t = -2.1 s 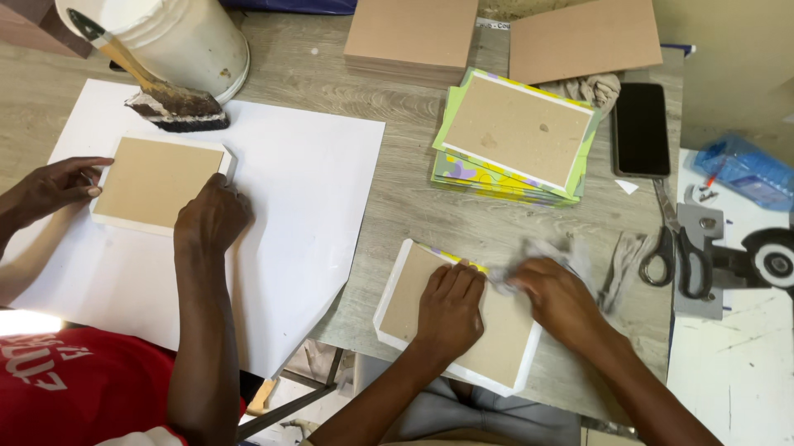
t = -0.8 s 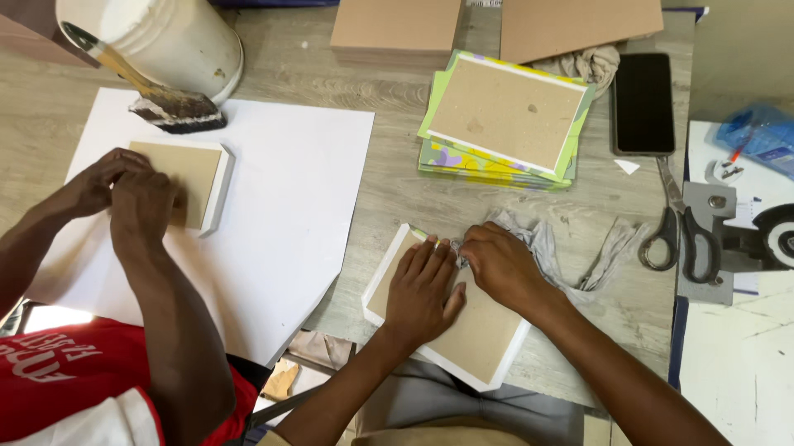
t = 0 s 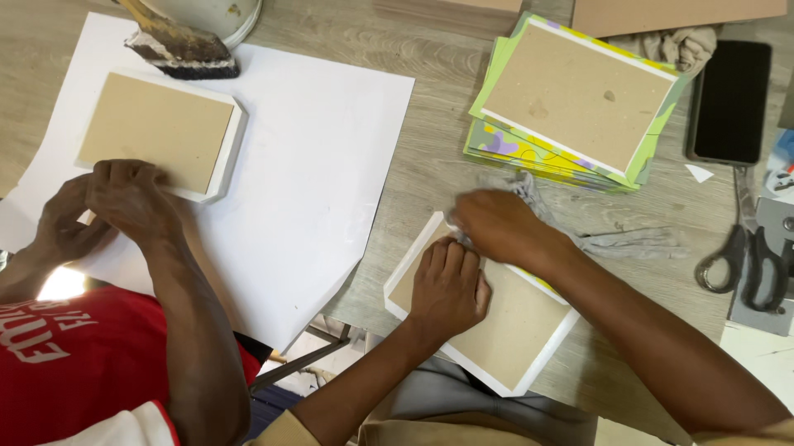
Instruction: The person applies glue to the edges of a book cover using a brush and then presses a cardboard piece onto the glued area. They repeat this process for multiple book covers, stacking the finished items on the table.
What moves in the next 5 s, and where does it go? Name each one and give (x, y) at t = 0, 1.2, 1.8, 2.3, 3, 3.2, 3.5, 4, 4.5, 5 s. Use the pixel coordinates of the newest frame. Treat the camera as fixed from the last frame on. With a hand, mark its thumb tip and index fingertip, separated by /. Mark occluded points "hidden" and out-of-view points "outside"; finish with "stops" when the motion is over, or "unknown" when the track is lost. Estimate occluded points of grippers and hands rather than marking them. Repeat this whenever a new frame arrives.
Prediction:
cardboard book cover wrapped in green patterned paper: (484, 306) (472, 312) (505, 347) (507, 303) (495, 322) (492, 318) (492, 312) (494, 320) (488, 316) (487, 316)
grey cloth rag: (558, 223) (700, 297) (700, 297) (700, 297) (699, 296) (622, 267) (610, 261) (637, 274) (619, 267) (525, 208)
left hand: (482, 276)/(471, 266) (453, 349)/(440, 375) (472, 306)/(490, 277) (462, 255)/(476, 233) (523, 310)/(549, 287) (515, 306)/(541, 294) (509, 301)/(526, 297) (508, 308)/(526, 274) (509, 293)/(499, 254) (491, 294)/(483, 274)
right hand: (464, 230)/(471, 232) (547, 310)/(542, 302) (531, 325)/(525, 282) (554, 288)/(571, 260) (611, 274)/(609, 255) (569, 302)/(565, 318) (542, 285)/(528, 270) (581, 322)/(567, 313) (553, 298)/(547, 300) (456, 226)/(459, 235)

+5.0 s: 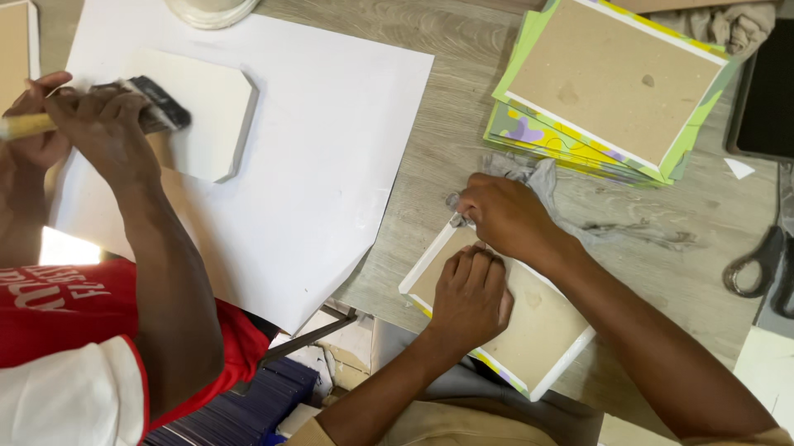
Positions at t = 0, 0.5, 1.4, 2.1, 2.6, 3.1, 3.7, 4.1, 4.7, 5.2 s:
cardboard book cover wrapped in green patterned paper: (499, 306) (502, 306) (498, 307) (498, 342) (569, 421) (602, 437) outside (543, 433) outside (469, 431)
grey cloth rag: (546, 198) (618, 249) (733, 331) stops
left hand: (504, 284)/(497, 263) (495, 281)/(501, 265) (480, 276)/(489, 273) (468, 285)/(468, 265) (494, 322)/(495, 326) (540, 352)/(528, 353) outside/(528, 390) (477, 399)/(477, 402) (538, 418)/(542, 406) (500, 338)/(486, 373)
right hand: (471, 212)/(474, 223) (531, 247)/(520, 255) (577, 252)/(586, 241) (487, 248)/(480, 239) (512, 328)/(497, 324) (544, 356)/(535, 352) (671, 371)/(658, 366) (699, 432)/(667, 318) (549, 399)/(550, 403) (528, 376)/(516, 346)

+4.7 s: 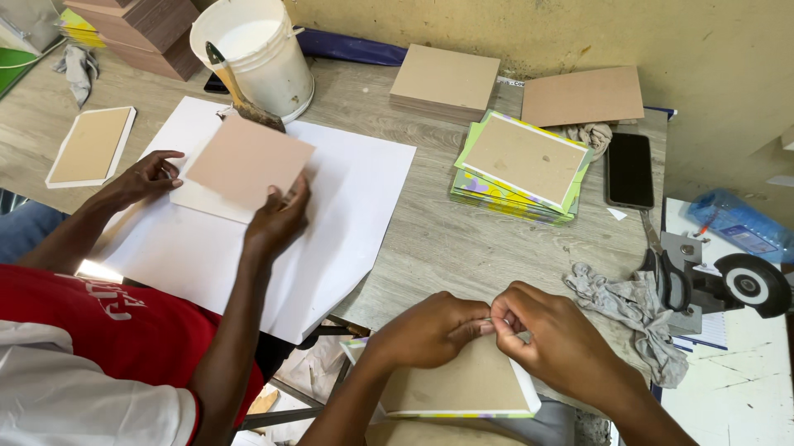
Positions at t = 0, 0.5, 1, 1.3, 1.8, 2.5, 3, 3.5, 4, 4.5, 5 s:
cardboard book cover wrapped in green patterned paper: (449, 374) (450, 361) (447, 331) (454, 299) (475, 315) (472, 310) (459, 327) (452, 328) (454, 329) (450, 331) (460, 327)
grey cloth rag: (630, 312) (630, 312) (630, 312) (630, 312) (630, 312) (630, 312) (644, 313) (581, 290) (555, 265) (545, 255) (633, 331)
left hand: (493, 329)/(498, 332) (467, 290)/(459, 313) (456, 269)/(454, 287) (421, 236)/(433, 248) (454, 243)/(466, 246) (488, 270)/(488, 238) (473, 299)/(489, 275) (467, 297)/(470, 281) (467, 294)/(470, 279) (462, 293)/(468, 279) (380, 325)/(392, 318)
right hand: (502, 325)/(501, 325) (487, 312)/(478, 295) (498, 273)/(486, 259) (531, 265)/(507, 275) (526, 263)/(519, 260) (495, 272)/(504, 256) (579, 289)/(587, 273) (528, 307)/(526, 308) (516, 298)/(512, 301) (485, 275)/(484, 277) (587, 313)/(577, 329)

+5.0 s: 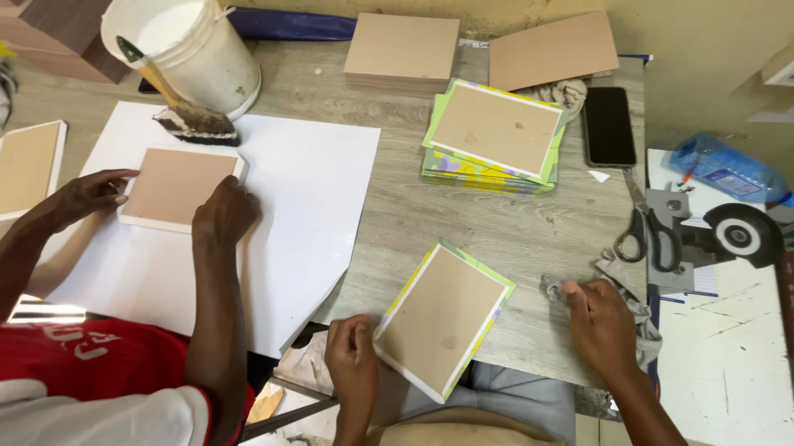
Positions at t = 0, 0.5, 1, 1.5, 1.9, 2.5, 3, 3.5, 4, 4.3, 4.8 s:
cardboard book cover wrapped in green patterned paper: (443, 318) (449, 305) (496, 394) (514, 395) (504, 404) (464, 349) (431, 377) (442, 385) (442, 397) (441, 381) (443, 370)
grey cloth rag: (620, 304) (598, 295) stops
left hand: (358, 328)/(371, 319) (393, 333)/(390, 337) (424, 349)/(433, 356) (470, 333)/(464, 341) (480, 339)/(472, 356) (408, 326)/(424, 337) (463, 338)/(455, 345) (477, 343)/(470, 352) (478, 335)/(475, 353) (472, 320)/(478, 329) (437, 301)/(416, 313)
right hand: (572, 288)/(564, 303) (409, 327)/(390, 300) (447, 349)/(438, 347) (472, 341)/(470, 351) (472, 352)/(486, 367) (533, 308)/(518, 314) (465, 329)/(466, 337) (485, 333)/(490, 346) (490, 340)/(492, 339) (484, 340)/(472, 327) (487, 307)/(473, 297)

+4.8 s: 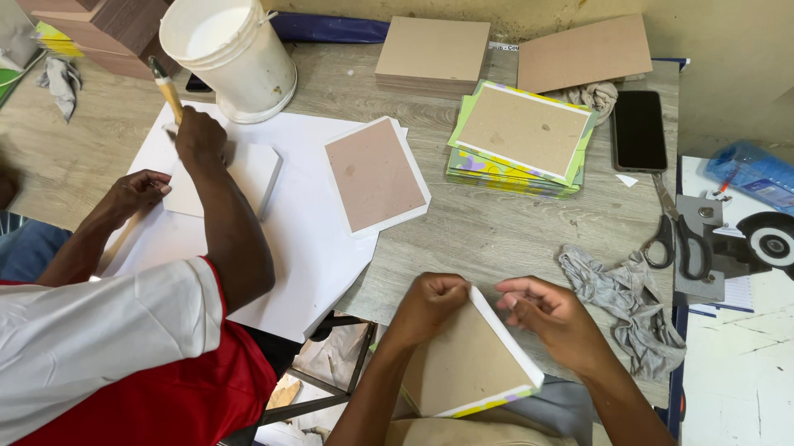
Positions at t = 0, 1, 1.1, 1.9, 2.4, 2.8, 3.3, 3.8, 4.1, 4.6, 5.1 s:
cardboard book cover wrapped in green patterned paper: (465, 357) (490, 326) (496, 291) (482, 297) (465, 309) (463, 309) (462, 310) (459, 314) (461, 318) (453, 310) (462, 320)
grey cloth rag: (623, 301) (623, 301) (623, 301) (623, 301) (565, 257) (556, 240) (582, 257) (599, 300) (547, 257) (631, 325) (612, 301)
left hand: (462, 292)/(441, 301) (467, 274)/(470, 254) (477, 242)/(475, 224) (505, 261)/(512, 236) (476, 286)/(490, 277) (471, 282)/(487, 273) (464, 280)/(482, 280) (462, 284)/(477, 284) (468, 284)/(477, 285) (379, 292)/(394, 288) (412, 326)/(420, 320)
right hand: (510, 301)/(496, 292) (540, 270)/(531, 260) (544, 236)/(537, 227) (495, 298)/(517, 263) (485, 255)/(485, 250) (493, 255)/(480, 251) (514, 272)/(503, 277) (538, 319)/(530, 322) (483, 254)/(483, 258) (574, 298)/(563, 296) (534, 314)/(518, 336)

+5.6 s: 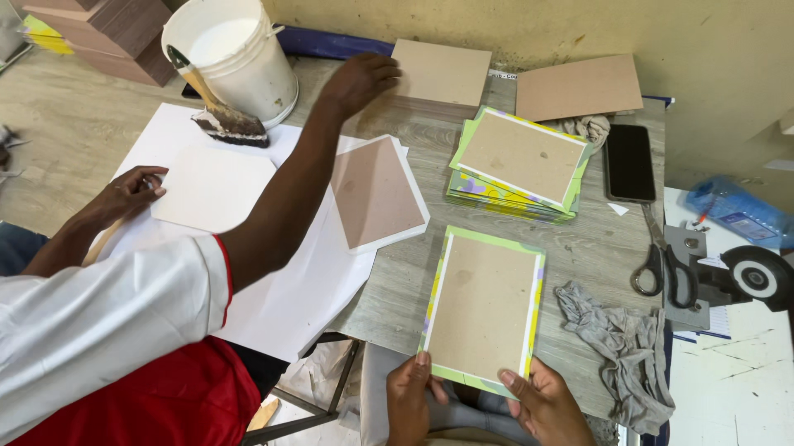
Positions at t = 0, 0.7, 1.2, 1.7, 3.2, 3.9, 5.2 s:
cardboard book cover wrapped in green patterned paper: (484, 310) (542, 139) (529, 169) (513, 261) (520, 146) (536, 170) (523, 181)
small bunch of green-edged book covers: (521, 157) (521, 157) (524, 171) (511, 255) (518, 159) (533, 175) (522, 180)
stack of green and yellow book covers: (510, 192) (510, 192) (510, 192) (510, 192) (516, 171) (533, 175) (521, 170)
left hand: (422, 355)/(439, 389) (429, 177)/(448, 178) (464, 195)/(459, 193) (451, 246)/(460, 239) (482, 121)/(457, 130) (502, 145)/(492, 131) (473, 157)/(473, 141)
right hand: (503, 372)/(494, 363) (599, 201)/(603, 169) (578, 217)/(605, 199) (566, 266)/(566, 251) (567, 144)/(579, 146) (580, 173)/(589, 153) (580, 177)/(588, 153)

